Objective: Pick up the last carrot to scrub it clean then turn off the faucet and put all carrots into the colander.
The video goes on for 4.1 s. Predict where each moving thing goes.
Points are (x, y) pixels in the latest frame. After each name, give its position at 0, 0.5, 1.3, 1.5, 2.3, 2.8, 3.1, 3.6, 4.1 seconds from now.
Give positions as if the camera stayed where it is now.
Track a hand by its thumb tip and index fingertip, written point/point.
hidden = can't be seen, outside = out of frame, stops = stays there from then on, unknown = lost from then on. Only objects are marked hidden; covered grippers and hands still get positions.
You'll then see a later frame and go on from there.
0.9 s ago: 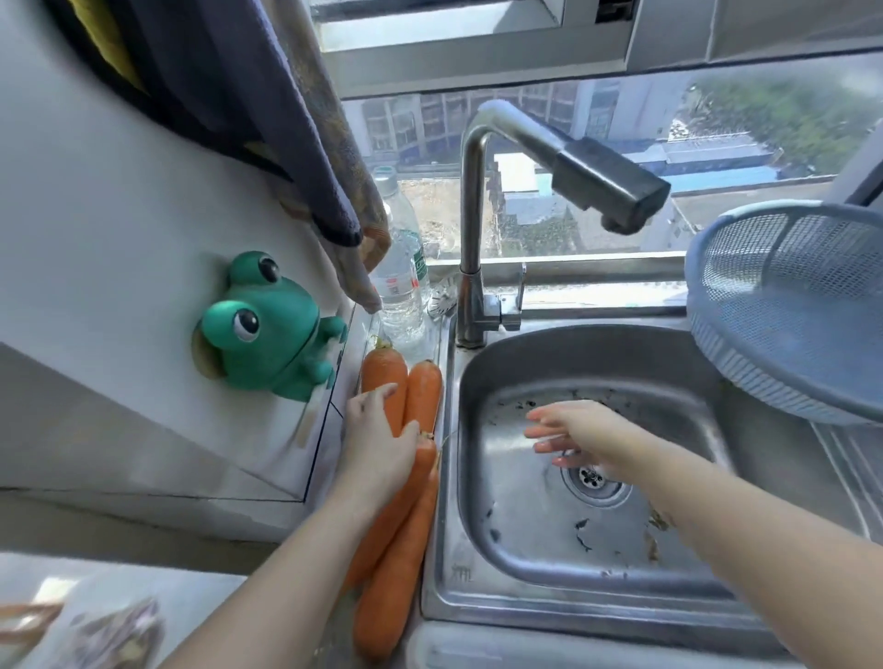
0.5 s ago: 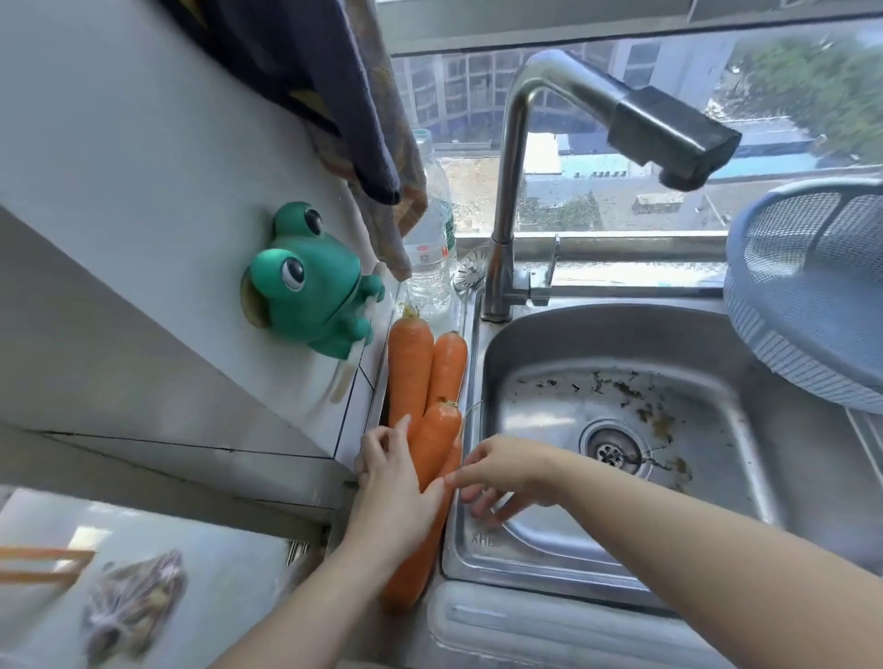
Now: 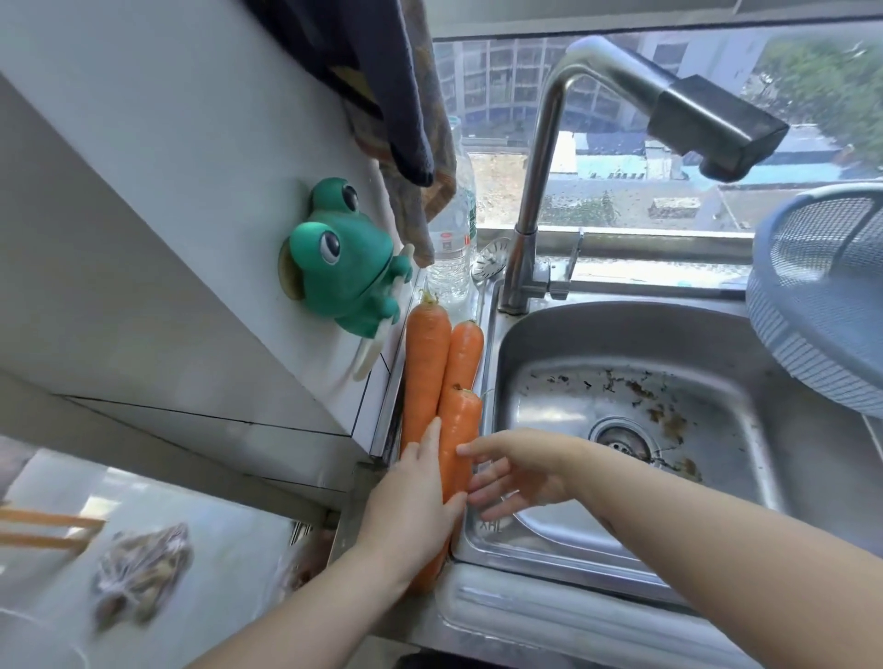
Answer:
pair of orange carrots: (447, 476) (468, 462) (598, 386) (597, 388) (593, 385) (603, 393) (661, 389) outside outside
pair of orange carrots: (439, 377) (439, 377) (439, 377) (439, 377) (453, 378) (459, 388) (519, 415) outside outside
left hand: (469, 479)/(439, 398) (465, 493)/(464, 406) (487, 387)/(458, 333) (487, 377)/(450, 326) (491, 404)/(475, 348) (500, 392)/(475, 331) (566, 403)/(544, 334) outside outside
right hand: (453, 456)/(461, 468) (459, 448)/(463, 466) (559, 355)/(582, 352) (559, 357)/(581, 353) (554, 356)/(574, 353) (564, 362)/(583, 357) (616, 362)/(641, 353) outside outside

